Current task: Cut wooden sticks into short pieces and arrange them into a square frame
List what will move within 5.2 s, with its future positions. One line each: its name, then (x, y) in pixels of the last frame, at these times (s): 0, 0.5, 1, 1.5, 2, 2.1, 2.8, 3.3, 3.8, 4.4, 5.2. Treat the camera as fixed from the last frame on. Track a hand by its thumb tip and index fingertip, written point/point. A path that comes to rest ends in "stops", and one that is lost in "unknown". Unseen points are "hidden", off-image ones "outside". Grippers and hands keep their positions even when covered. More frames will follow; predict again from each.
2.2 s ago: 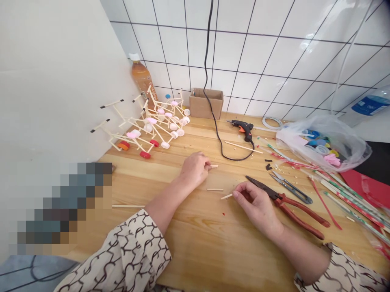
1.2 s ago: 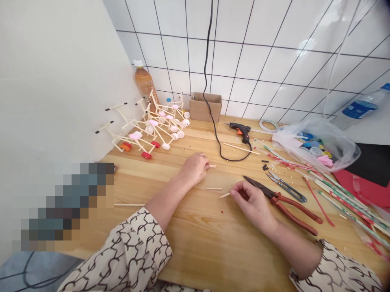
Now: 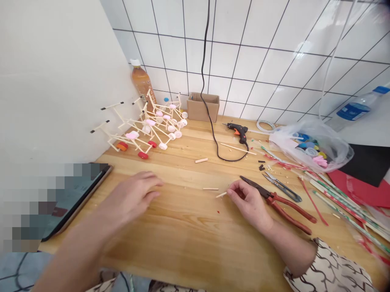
grey thread snips: (283, 187) (283, 187) (283, 187) (283, 187) (283, 187) (283, 187) (279, 184) (275, 180) (255, 186) (254, 191) (253, 192)
short wooden stick: (221, 195) (221, 195) (233, 198) (239, 192) (239, 195) (239, 195) (238, 191) (237, 187) (236, 185) (236, 189) (237, 190)
wooden stick: (140, 201) (155, 196) (238, 187) (237, 190) (237, 194) (237, 194) (237, 189) (235, 186) (234, 184) (234, 187) (235, 191)
left hand: (158, 192)/(162, 191) (156, 195)/(153, 203) (233, 186)/(236, 191) (235, 192)/(236, 198) (239, 197)/(241, 202) (239, 197)/(240, 203) (236, 192)/(235, 195) (235, 189)/(235, 192) (236, 185)/(235, 189) (235, 190)/(238, 190) (236, 192)/(238, 193)
right hand: (228, 190)/(230, 195) (228, 190)/(231, 195) (240, 194)/(241, 196) (244, 190)/(246, 192) (242, 195)/(244, 198) (242, 197)/(243, 197) (281, 188)/(284, 191) (279, 184)/(280, 188) (258, 192)/(249, 190) (252, 196)/(247, 187) (250, 197)/(246, 195)

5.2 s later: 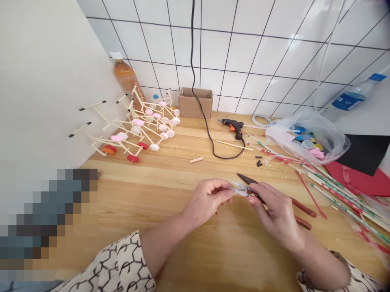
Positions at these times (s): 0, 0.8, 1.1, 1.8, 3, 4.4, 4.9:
grey thread snips: (252, 191) (251, 192) (260, 179) (288, 182) stops
short wooden stick: (235, 190) (234, 189) (233, 185) (234, 198) (239, 200) hidden (239, 200)
wooden stick: (233, 191) (233, 191) (234, 189) (237, 198) (241, 199) (250, 195) (251, 189)
left hand: (234, 192)/(236, 193) (234, 191)/(234, 197) (233, 188)/(233, 192) (233, 197)/(236, 199) (238, 203)/(236, 208) (232, 190)/(235, 191) (242, 201)/(239, 203)
right hand: (249, 197)/(245, 194) (248, 195)/(244, 194) (262, 182)/(257, 190) (249, 194)/(244, 192) (234, 203)/(232, 211) (235, 202)/(235, 209) (242, 195)/(243, 196)

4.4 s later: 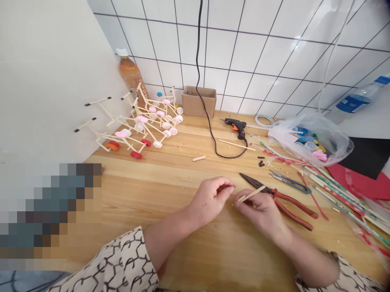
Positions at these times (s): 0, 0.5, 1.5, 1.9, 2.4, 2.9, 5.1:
short wooden stick: hidden (241, 199) (241, 198) (238, 199) (239, 199) (240, 200) (224, 178)
wooden stick: (252, 194) (254, 189) (257, 188) (255, 189) (255, 189) (255, 192) (232, 170)
left hand: (234, 189)/(237, 190) (244, 200)/(241, 201) (242, 192)/(238, 203) (241, 204)/(238, 209) (239, 203)/(236, 209) (245, 203)/(243, 203) (228, 181)/(227, 187)
right hand: (237, 201)/(237, 207) (244, 194)/(245, 195) (245, 194)/(246, 194) (240, 197)/(241, 197) (246, 192)/(244, 192) (242, 195)/(242, 197) (279, 203)/(279, 206)

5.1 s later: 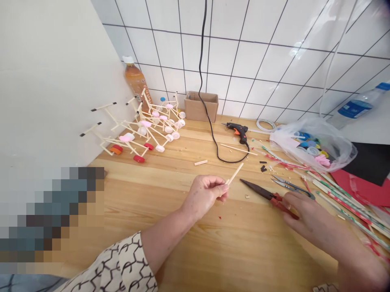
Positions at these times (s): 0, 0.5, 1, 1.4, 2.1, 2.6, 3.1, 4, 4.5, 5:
red-handled pliers: (276, 200) (267, 200) (257, 206) (254, 207) (250, 207) (250, 207) (249, 207) (250, 210) (254, 220) (254, 226)
short wooden stick: (227, 183) (222, 177) (224, 179) (231, 191) (235, 195) (235, 194) (234, 194) (233, 195) (236, 200) (235, 205)
wooden stick: (235, 175) (228, 168) (231, 170) (241, 183) (243, 188) (244, 187) (243, 187) (243, 187) (246, 194) (243, 199)
left hand: (231, 186)/(230, 192) (228, 180)/(226, 185) (229, 182)/(226, 190) (235, 195)/(232, 200) (237, 199)/(234, 204) (237, 199)/(234, 204) (236, 199)/(232, 204) (235, 199)/(233, 205) (240, 204)/(237, 210) (238, 209)/(235, 216)
right hand: (282, 210)/(282, 213) (274, 220)/(265, 213) (269, 223)/(255, 212) (267, 226)/(252, 211) (263, 226)/(248, 212) (264, 226)/(248, 212) (262, 226)/(248, 211) (256, 230)/(247, 217) (269, 246)/(255, 233) (271, 253)/(267, 243)

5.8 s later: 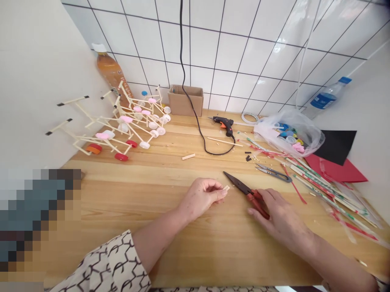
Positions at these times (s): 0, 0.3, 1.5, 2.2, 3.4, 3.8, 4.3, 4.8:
red-handled pliers: (253, 195) (257, 182) stops
short wooden stick: (225, 188) (225, 186) (206, 172) (205, 179) stops
wooden stick: (227, 189) (226, 186) (226, 193) (222, 196) (231, 186) (234, 180) (230, 187) (229, 188)
left hand: (229, 190)/(225, 196) (229, 190)/(225, 193) (205, 173)/(206, 178) (203, 180)/(202, 184) (206, 180)/(205, 184) (206, 180)/(205, 184) (204, 178)/(206, 181) (202, 178)/(205, 181)
right hand: (250, 208)/(252, 196) (270, 195)/(265, 192) (223, 190)/(225, 192) (219, 193)/(222, 195) (227, 183)/(230, 185) (231, 176)/(234, 179) (228, 184)/(229, 183) (227, 184)/(230, 184)

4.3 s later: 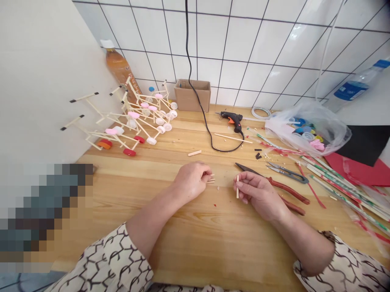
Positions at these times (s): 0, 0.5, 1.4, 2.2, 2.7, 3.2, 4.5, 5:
wooden stick: (238, 187) (237, 187) (234, 185) (232, 187) (232, 186) (232, 188) (236, 196) (236, 196)
right hand: (235, 183)/(237, 182) (235, 183)/(238, 183) (235, 189)/(233, 190) (234, 191)/(231, 190) (235, 190)/(227, 185) (234, 191)/(227, 187) (359, 209)/(365, 212) unknown

